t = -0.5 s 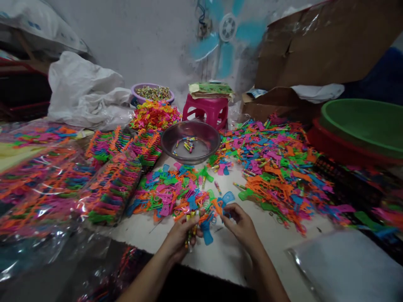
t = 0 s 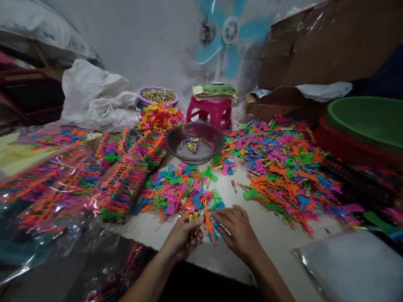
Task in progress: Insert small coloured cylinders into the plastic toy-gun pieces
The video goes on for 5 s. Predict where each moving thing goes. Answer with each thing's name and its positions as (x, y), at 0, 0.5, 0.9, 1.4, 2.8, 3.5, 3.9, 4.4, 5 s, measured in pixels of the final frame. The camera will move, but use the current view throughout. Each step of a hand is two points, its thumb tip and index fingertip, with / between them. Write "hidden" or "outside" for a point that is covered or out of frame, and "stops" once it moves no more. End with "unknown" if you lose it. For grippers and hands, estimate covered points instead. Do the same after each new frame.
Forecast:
bunch of small coloured cylinders: (194, 228) (197, 223) (198, 223) (203, 236) (203, 226) (207, 228) (208, 227) (209, 226) (197, 231)
blue and orange toy gun: (212, 226) (219, 217) (219, 217) (224, 222) hidden hidden hidden hidden hidden
green and blue toy gun: hidden hidden hidden hidden (233, 221) (223, 214) (224, 215) (240, 200) hidden
left hand: (203, 215)/(203, 221) (207, 220)/(207, 220) (211, 222)/(208, 221) (218, 230)/(214, 236) (213, 224)/(208, 219) (216, 222)/(215, 220) (216, 223)/(215, 225) (213, 217)/(216, 219) (204, 214)/(204, 212)
right hand: (222, 226)/(215, 217) (218, 215)/(217, 222) (217, 220)/(216, 228) (219, 231)/(216, 237) (235, 228)/(239, 216) (222, 221)/(224, 232) (222, 225)/(222, 234) (241, 207)/(238, 214) (220, 204)/(219, 205)

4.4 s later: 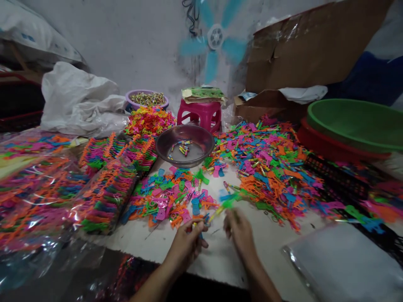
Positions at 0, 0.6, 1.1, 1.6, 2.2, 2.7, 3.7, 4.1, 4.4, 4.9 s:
bunch of small coloured cylinders: (198, 231) (187, 237) (183, 233) (190, 228) (184, 225) (190, 230) (186, 239) (186, 239) (188, 229) (192, 226)
pink and orange toy gun: hidden hidden (208, 214) (219, 207) (208, 221) (211, 219) hidden hidden hidden hidden
blue and orange toy gun: hidden hidden hidden hidden hidden hidden (213, 215) (210, 229) (205, 231) (209, 220)
left hand: (202, 221)/(205, 222) (193, 218)/(193, 216) (190, 216)/(189, 216) (200, 217)/(200, 214) (199, 217)/(197, 217) (202, 222)/(203, 220) (193, 226)/(192, 217) (194, 224)/(193, 219) (198, 227)/(196, 222) (201, 222)/(199, 216)
right hand: (229, 208)/(227, 215) (210, 207)/(209, 208) (216, 206)/(212, 203) (227, 209)/(224, 206) (200, 223)/(198, 227) (208, 218)/(207, 226) (219, 214)/(222, 217) (216, 222)/(216, 215) (211, 232)/(203, 229) (207, 221)/(205, 217)

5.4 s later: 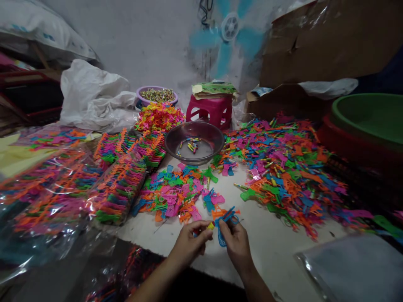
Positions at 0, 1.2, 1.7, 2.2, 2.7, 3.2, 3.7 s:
bunch of small coloured cylinders: (200, 232) (200, 229) (202, 237) (203, 239) (201, 227) (189, 220) (193, 219)
pink and green toy gun: hidden (237, 200) (218, 208) (215, 234) (218, 212) (262, 188) hidden
left hand: (213, 229)/(215, 227) (209, 225)/(207, 218) (208, 220)/(209, 215) (218, 234)/(215, 226) (207, 220)/(209, 216) (197, 214)/(194, 206) (200, 221)/(196, 209)
right hand: (218, 220)/(217, 226) (234, 203)/(235, 206) (218, 216)/(220, 226) (207, 225)/(208, 232) (214, 221)/(214, 228) (251, 191)/(249, 190) (223, 210)/(223, 204)

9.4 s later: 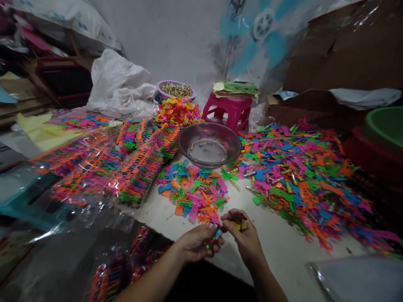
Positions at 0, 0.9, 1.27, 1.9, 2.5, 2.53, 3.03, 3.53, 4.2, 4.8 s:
handful of small coloured cylinders: (227, 228) (226, 239) (217, 225) (213, 229) (207, 222) (206, 222) (205, 222) (211, 225) (209, 225) (213, 226)
green and pink toy gun: hidden hidden hidden hidden (222, 203) (222, 203) (230, 214) (237, 216) (242, 216) (246, 216)
left hand: (216, 224)/(222, 230) (221, 232)/(225, 233) (214, 217)/(218, 214) (226, 241)/(226, 229) (218, 225)/(218, 224) (218, 225)/(217, 223) (218, 224)/(214, 216) (224, 227)/(218, 218) (222, 231)/(223, 226) (227, 234)/(224, 225)
right hand: (225, 221)/(229, 214) (236, 214)/(234, 214) (222, 227)/(225, 223) (232, 217)/(226, 218) (226, 202)/(224, 204) (224, 200)/(225, 204) (231, 210)/(231, 223) (239, 215)/(237, 225) unknown

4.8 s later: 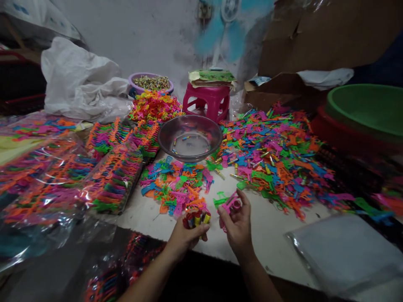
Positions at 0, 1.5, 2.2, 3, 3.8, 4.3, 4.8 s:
handful of small coloured cylinders: (196, 219) (192, 214) (196, 221) (184, 215) (197, 221) (181, 211) (196, 219)
pink toy gun: hidden (215, 198) (211, 206) hidden hidden hidden hidden
pink and orange toy gun: hidden hidden hidden (212, 189) (214, 203) hidden hidden
green and orange toy gun: hidden hidden hidden (195, 207) (195, 207) (195, 207) (209, 221)
left hand: (209, 224)/(207, 216) (200, 214)/(196, 209) (204, 222)/(204, 213) (198, 215)/(192, 211) (205, 221)/(206, 210) (192, 208)/(190, 205) (207, 222)/(206, 211)
right hand: (221, 207)/(234, 191) (215, 203)/(213, 205) (208, 213)/(206, 215) (213, 186)/(212, 186) (211, 209)/(212, 204) (227, 188)/(227, 182) (210, 221)/(211, 222)

